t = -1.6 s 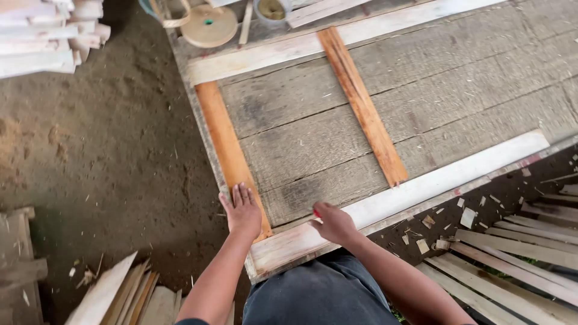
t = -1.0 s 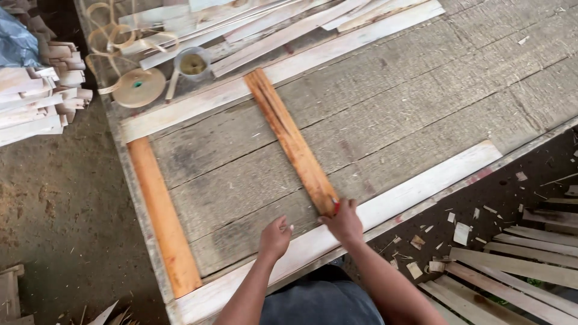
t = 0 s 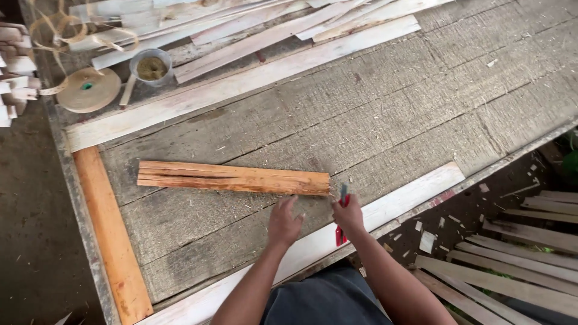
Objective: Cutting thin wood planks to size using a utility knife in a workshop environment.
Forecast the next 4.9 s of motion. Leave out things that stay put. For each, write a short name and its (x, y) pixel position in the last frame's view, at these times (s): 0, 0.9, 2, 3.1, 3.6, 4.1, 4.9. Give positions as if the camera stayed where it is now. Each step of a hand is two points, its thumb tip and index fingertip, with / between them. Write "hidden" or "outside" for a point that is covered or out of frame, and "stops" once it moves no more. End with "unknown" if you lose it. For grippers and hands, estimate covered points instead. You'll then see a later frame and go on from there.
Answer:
short orange wood plank with dark streak: (234, 178) (261, 177) (261, 161) stops
red utility knife: (342, 217) (368, 170) (343, 131) (343, 125) (342, 126) (343, 132) (350, 139)
left hand: (304, 215)/(297, 197) (328, 158)/(326, 139) (330, 125)/(318, 115) (328, 124)/(318, 114) (327, 127)/(316, 117) (326, 128)/(315, 115) (326, 125)/(316, 112)
right hand: (335, 201)/(341, 203) (359, 160)/(359, 168) (344, 136)/(346, 138) (345, 132)/(345, 133) (345, 132)/(343, 133) (345, 142)/(344, 139) (350, 145)/(350, 149)

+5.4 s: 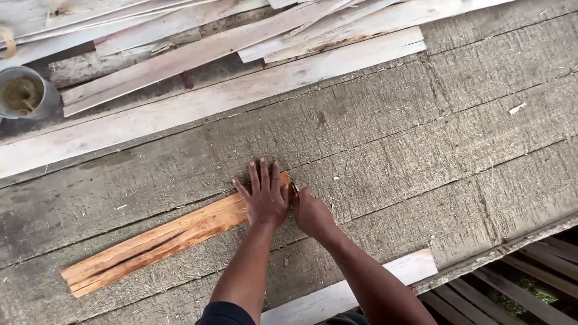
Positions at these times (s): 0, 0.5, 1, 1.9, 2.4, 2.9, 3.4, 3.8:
red utility knife: (299, 196) (301, 200) (311, 218) (298, 199) (295, 196) (298, 196) (304, 193) (306, 196)
left hand: (284, 185)/(275, 163) (284, 183)/(274, 163) (283, 185)/(275, 163) (284, 190)/(278, 168) (282, 186)/(275, 165) (281, 182)/(274, 162) (278, 178)/(275, 173) (280, 191)/(275, 177)
right hand: (294, 207)/(300, 205) (297, 211)/(301, 208) (310, 229)/(313, 228) (296, 211)/(300, 209) (295, 210)/(298, 207) (296, 209)/(299, 207) (296, 194)/(296, 184) (298, 200)/(298, 190)

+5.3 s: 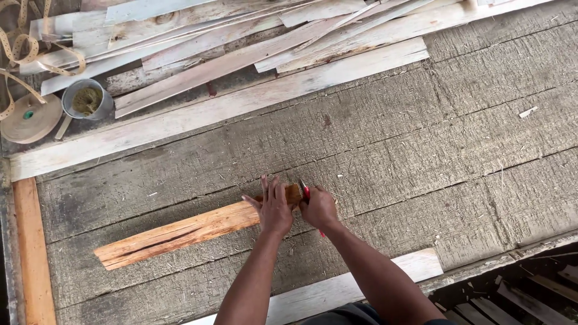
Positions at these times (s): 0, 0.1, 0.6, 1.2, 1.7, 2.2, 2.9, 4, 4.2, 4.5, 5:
red utility knife: (310, 201) (320, 199) (318, 221) (313, 224) (310, 224) (310, 226) (312, 225) (314, 227) (313, 227) (311, 230) (311, 234)
right hand: (302, 205)/(307, 204) (308, 197)/(310, 199) (309, 217)/(314, 219) (307, 219)/(308, 218) (302, 221)/(304, 215) (303, 220)/(303, 218) (305, 220)/(304, 218) (307, 225)/(307, 225) (304, 217)/(306, 218) stops

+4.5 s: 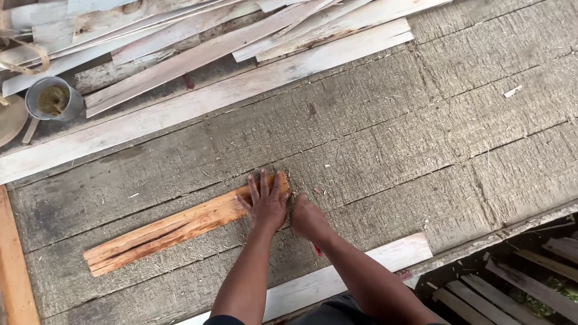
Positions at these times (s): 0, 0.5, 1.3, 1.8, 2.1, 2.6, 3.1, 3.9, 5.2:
short orange wood plank with dark streak: (187, 224) (186, 230) (187, 226) (186, 226) (180, 225) (177, 222) (175, 222) (171, 221) (178, 220)
red utility knife: (306, 225) (306, 229) (318, 234) (317, 229) (310, 217) (294, 200) (291, 198) (292, 203) (293, 174)
left hand: (285, 192)/(277, 174) (282, 194)/(275, 177) (285, 199)/(277, 173) (269, 184)/(270, 185) (270, 189)/(269, 169) (266, 196)/(272, 168) (265, 197)/(271, 167) (266, 192)/(270, 165) (278, 197)/(270, 165)
right hand: (294, 211)/(297, 211) (296, 215)/(297, 214) (305, 216)/(307, 215) (306, 214)/(306, 214) (301, 199)/(303, 204) (277, 185)/(287, 187) (276, 184)/(284, 186) (275, 193)/(282, 192) (286, 174)/(289, 170)

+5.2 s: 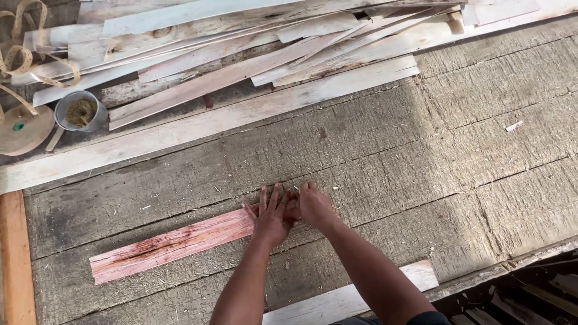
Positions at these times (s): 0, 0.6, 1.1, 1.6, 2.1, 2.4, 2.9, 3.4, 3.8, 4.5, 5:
short orange wood plank with dark streak: (195, 238) (199, 246) (213, 247) (293, 273) (277, 276) (277, 261) (267, 257) (266, 258) (265, 257) (270, 241) (269, 243)
red utility knife: (307, 200) (327, 207) (328, 210) (414, 300) (413, 301) (381, 267) (365, 253) (363, 250) (364, 249) (377, 241) (377, 276)
left hand: (294, 222)/(288, 190) (295, 231)/(285, 200) (289, 234)/(288, 208) (363, 277)/(363, 249) (353, 252)/(343, 251) (294, 247)/(285, 225) (277, 269)/(271, 241) (278, 264)/(260, 241) (267, 263)/(243, 243) (271, 265)/(250, 236) (279, 280)/(259, 253)
right hand: (301, 200)/(303, 196) (322, 214)/(326, 210) (324, 214)/(330, 215) (418, 285)/(415, 288) (413, 285)/(422, 276) (371, 251)/(375, 253) (350, 242)/(368, 228) (350, 241)/(367, 229) (352, 240)/(368, 227) (362, 231)/(379, 210) (365, 277)/(370, 274)

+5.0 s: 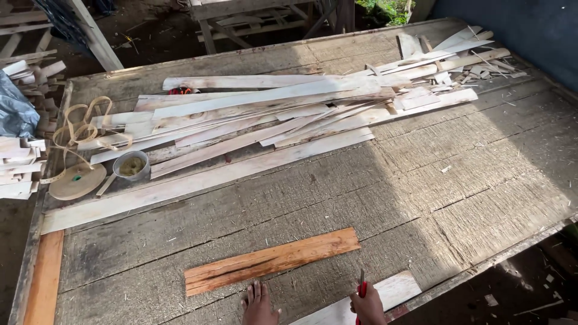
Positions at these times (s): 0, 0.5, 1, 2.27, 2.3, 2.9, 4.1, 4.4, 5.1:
red utility knife: (361, 293) (375, 253) (394, 203) (310, 96) (309, 94) (311, 95) (404, 206) (402, 221) (413, 217)
long pale pinkish plank with brown end: hidden hidden hidden (287, 95) (286, 95) (295, 96) (296, 223) (301, 234) (292, 205)
left hand: (279, 310)/(262, 285) (308, 268)/(287, 251) (346, 218)/(327, 206) (303, 123)/(290, 118) (304, 123)/(290, 118) (304, 124)/(290, 120) (342, 222)/(336, 222) (349, 236)/(345, 237) (326, 219)/(322, 219)
right hand: (352, 295)/(356, 293) (367, 255)/(368, 249) (388, 200)/(382, 198) (309, 96)/(307, 89) (308, 95)/(306, 88) (304, 97)/(302, 97) (389, 209)/(379, 188) (387, 220)/(377, 204) (399, 221)/(395, 200)

